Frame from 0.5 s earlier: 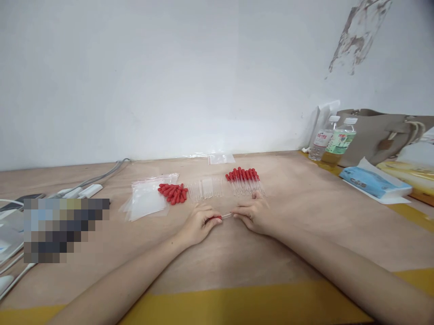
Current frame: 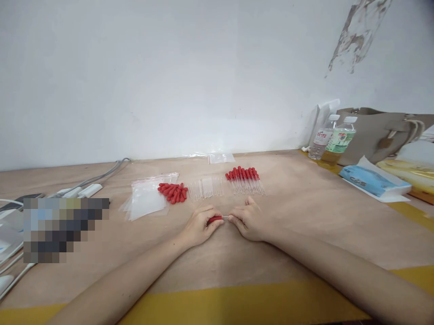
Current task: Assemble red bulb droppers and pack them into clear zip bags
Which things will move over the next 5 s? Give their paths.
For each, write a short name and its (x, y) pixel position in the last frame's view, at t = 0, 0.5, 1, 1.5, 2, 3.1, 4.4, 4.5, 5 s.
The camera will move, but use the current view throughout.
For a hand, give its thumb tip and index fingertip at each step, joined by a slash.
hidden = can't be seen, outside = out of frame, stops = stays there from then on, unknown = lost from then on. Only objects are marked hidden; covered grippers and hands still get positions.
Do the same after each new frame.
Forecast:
red rubber bulb: (216, 218) (235, 182) (253, 175) hidden hidden hidden hidden hidden hidden
clear glass dropper tube: (227, 218) (241, 189) hidden hidden hidden hidden hidden hidden hidden
clear glass dropper tube: hidden hidden hidden hidden hidden (239, 197) (228, 214) stops
left hand: (223, 220)/(224, 221) (215, 215)/(215, 202) (215, 215)/(215, 212) (215, 215)/(216, 212) (213, 213)/(213, 212) (187, 174)/(183, 180) (219, 216)/(222, 218) (219, 217)/(221, 218) (221, 221)/(223, 221)
right hand: (231, 217)/(235, 224) (244, 192)/(241, 197) (249, 176)/(250, 182) (227, 183)/(229, 185) (224, 184)/(225, 184) (247, 200)/(241, 199) (234, 213)/(236, 218) (234, 212)/(234, 217) (231, 215)/(236, 223)

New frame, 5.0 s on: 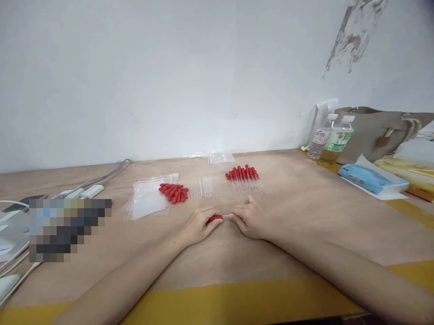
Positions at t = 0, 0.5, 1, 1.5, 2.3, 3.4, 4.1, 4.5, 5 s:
red rubber bulb: (216, 218) (243, 174) (250, 174) hidden hidden hidden hidden hidden hidden
clear glass dropper tube: (227, 216) (248, 183) hidden hidden hidden hidden hidden hidden hidden
red rubber bulb: hidden hidden hidden hidden (164, 190) (217, 206) (213, 210) (215, 217) (215, 214)
clear glass dropper tube: hidden hidden hidden hidden (234, 188) (231, 207) (225, 213) stops
left hand: (222, 219)/(223, 220) (212, 213)/(210, 196) (211, 214)/(210, 197) (211, 213)/(213, 205) (171, 188)/(167, 188) (216, 208)/(216, 206) (217, 211)/(219, 211) (221, 217)/(222, 218) (219, 216)/(223, 212)
right hand: (231, 214)/(236, 222) (246, 182)/(245, 188) (247, 177)/(248, 178) (224, 183)/(227, 186) (236, 190)/(237, 191) (236, 209)/(232, 209) (231, 215)/(231, 218) (234, 214)/(230, 217) (232, 216)/(234, 223)

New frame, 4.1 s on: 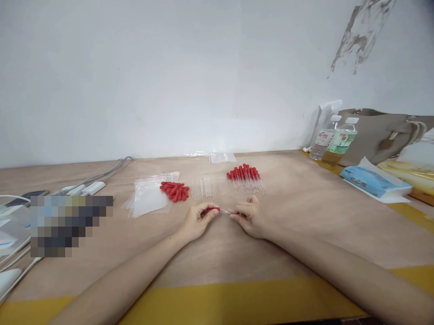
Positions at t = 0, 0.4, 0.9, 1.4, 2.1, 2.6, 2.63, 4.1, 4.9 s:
red rubber bulb: (214, 209) (216, 216) (216, 213) (244, 171) hidden hidden hidden hidden hidden
red rubber bulb: hidden hidden hidden hidden hidden (169, 189) (169, 190) (212, 205) (214, 217)
clear glass dropper tube: hidden hidden hidden hidden hidden (226, 186) (227, 186) (225, 207) (227, 215)
left hand: (218, 211)/(220, 210) (222, 217)/(223, 218) (220, 216)/(224, 211) (211, 213)/(213, 204) (206, 206)/(206, 202) (175, 190)/(173, 190) (175, 190)/(173, 189) (216, 208)/(217, 207) (220, 219)/(221, 219)
right hand: (232, 215)/(232, 217) (235, 214)/(231, 217) (233, 215)/(235, 223) (242, 174)/(243, 180) (227, 185)/(228, 184) (229, 187)/(232, 191) (230, 190)/(234, 193) (231, 213)/(233, 216) (234, 213)/(235, 218)

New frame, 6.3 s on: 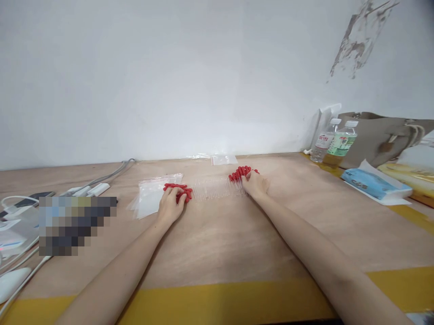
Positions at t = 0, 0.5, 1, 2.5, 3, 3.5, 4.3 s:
red rubber bulb: (180, 194) (186, 194) (211, 204) (215, 214) (215, 218) (216, 209) (260, 179)
clear glass dropper tube: hidden hidden (233, 195) (228, 213) (227, 216) (228, 212) hidden
left hand: (184, 194)/(184, 195) (190, 195)/(190, 188) (213, 206)/(214, 205) (221, 216)/(223, 218) (222, 220)/(222, 221) (217, 214)/(219, 205) (206, 208)/(207, 202)
right hand: (244, 177)/(246, 179) (232, 187)/(232, 188) (237, 198)/(232, 195) (236, 213)/(232, 214) (231, 214)/(234, 221) (234, 213)/(230, 218) (255, 180)/(257, 182)

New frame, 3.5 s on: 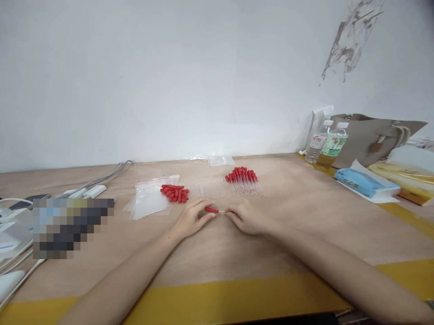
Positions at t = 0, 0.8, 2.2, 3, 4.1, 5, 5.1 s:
red rubber bulb: (212, 209) (255, 179) hidden hidden hidden hidden hidden
red rubber bulb: hidden hidden (184, 194) (211, 207) (212, 218) (236, 176) hidden
clear glass dropper tube: hidden hidden (225, 191) (221, 210) (222, 218) hidden hidden
left hand: (213, 215)/(215, 205) (203, 208)/(203, 203) (189, 195)/(188, 189) (213, 209)/(216, 208) (217, 220)/(218, 222) (201, 209)/(203, 202) (201, 209)/(203, 203)
right hand: (229, 212)/(226, 218) (251, 181)/(253, 182) (227, 194)/(226, 192) (225, 213)/(221, 211) (222, 216)/(225, 224) (235, 179)/(236, 183) (232, 180)/(236, 183)

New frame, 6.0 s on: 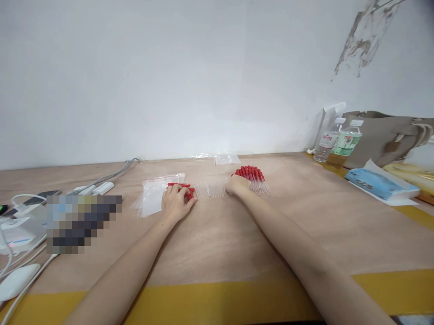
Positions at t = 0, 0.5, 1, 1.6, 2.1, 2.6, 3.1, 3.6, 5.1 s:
red rubber bulb: (188, 194) (197, 198) (217, 205) (218, 213) (219, 213) (218, 214) (232, 176) (228, 178) (232, 177)
clear glass dropper tube: hidden (236, 192) (231, 205) (229, 213) (230, 213) (229, 214) (237, 185) (231, 187) (237, 187)
left hand: (196, 198)/(190, 196) (202, 198)/(199, 202) (217, 207)/(216, 201) (223, 214)/(223, 214) (224, 215)/(225, 215) (224, 215)/(225, 215) (209, 207)/(210, 199) (203, 201)/(202, 199) (188, 187)/(188, 190)
right hand: (228, 187)/(230, 186) (243, 197)/(237, 195) (238, 208)/(236, 209) (235, 213)/(234, 216) (235, 212)/(235, 216) (232, 213)/(234, 220) (235, 181)/(237, 189) (231, 181)/(234, 183) (243, 200)/(245, 203)

